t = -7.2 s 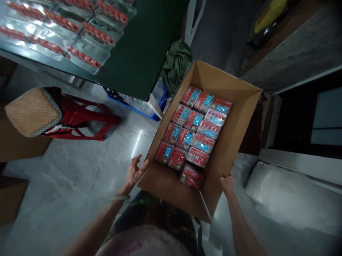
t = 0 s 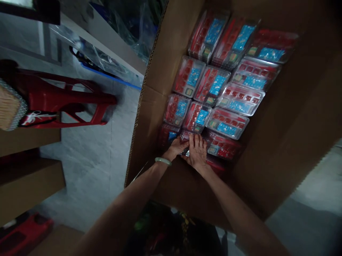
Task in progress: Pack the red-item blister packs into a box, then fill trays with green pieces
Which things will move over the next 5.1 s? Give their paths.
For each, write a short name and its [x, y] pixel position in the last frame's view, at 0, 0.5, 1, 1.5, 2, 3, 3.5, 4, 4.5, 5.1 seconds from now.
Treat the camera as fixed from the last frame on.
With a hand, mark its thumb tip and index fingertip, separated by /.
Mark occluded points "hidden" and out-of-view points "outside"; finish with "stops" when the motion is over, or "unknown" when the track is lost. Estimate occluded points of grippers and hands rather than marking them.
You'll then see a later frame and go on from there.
right hand: [184, 155]/[192, 134] [186, 154]/[192, 134] [187, 153]/[193, 134] [187, 152]/[192, 134] [188, 147]/[191, 134] [191, 152]/[193, 136] [189, 157]/[190, 139] [191, 150]/[194, 132] [191, 151]/[195, 130] [191, 162]/[189, 160]

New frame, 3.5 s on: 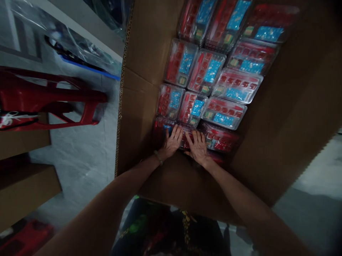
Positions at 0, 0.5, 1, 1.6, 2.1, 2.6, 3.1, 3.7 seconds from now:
left hand: [178, 139]/[183, 130] [180, 134]/[185, 122] [182, 139]/[185, 122] [180, 142]/[184, 125] [180, 138]/[183, 124] [172, 137]/[169, 122] [175, 138]/[169, 121] [180, 138]/[174, 122]
right hand: [186, 152]/[186, 133] [188, 144]/[189, 125] [188, 146]/[191, 122] [189, 157]/[186, 156] [183, 142]/[185, 124] [174, 143]/[172, 131] [176, 141]/[175, 127] [182, 132]/[177, 124]

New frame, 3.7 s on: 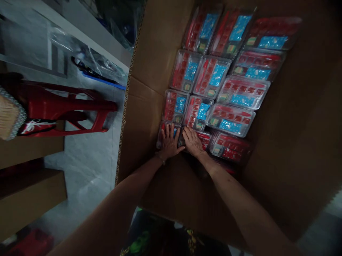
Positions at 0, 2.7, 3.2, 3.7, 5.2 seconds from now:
large open cardboard box: [223, 98] hidden hidden [224, 24] [235, 5]
stack of red-item blister packs: [197, 140] hidden hidden [197, 60] [198, 63]
left hand: [185, 146]/[179, 128] outside outside outside unknown

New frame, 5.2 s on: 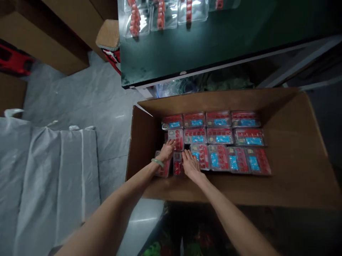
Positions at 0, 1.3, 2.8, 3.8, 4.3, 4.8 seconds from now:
right hand: [187, 163]/[184, 153] [184, 165]/[183, 154] [181, 166]/[178, 148] [313, 41]/[320, 20] [298, 35]/[298, 15] [302, 44]/[297, 19]

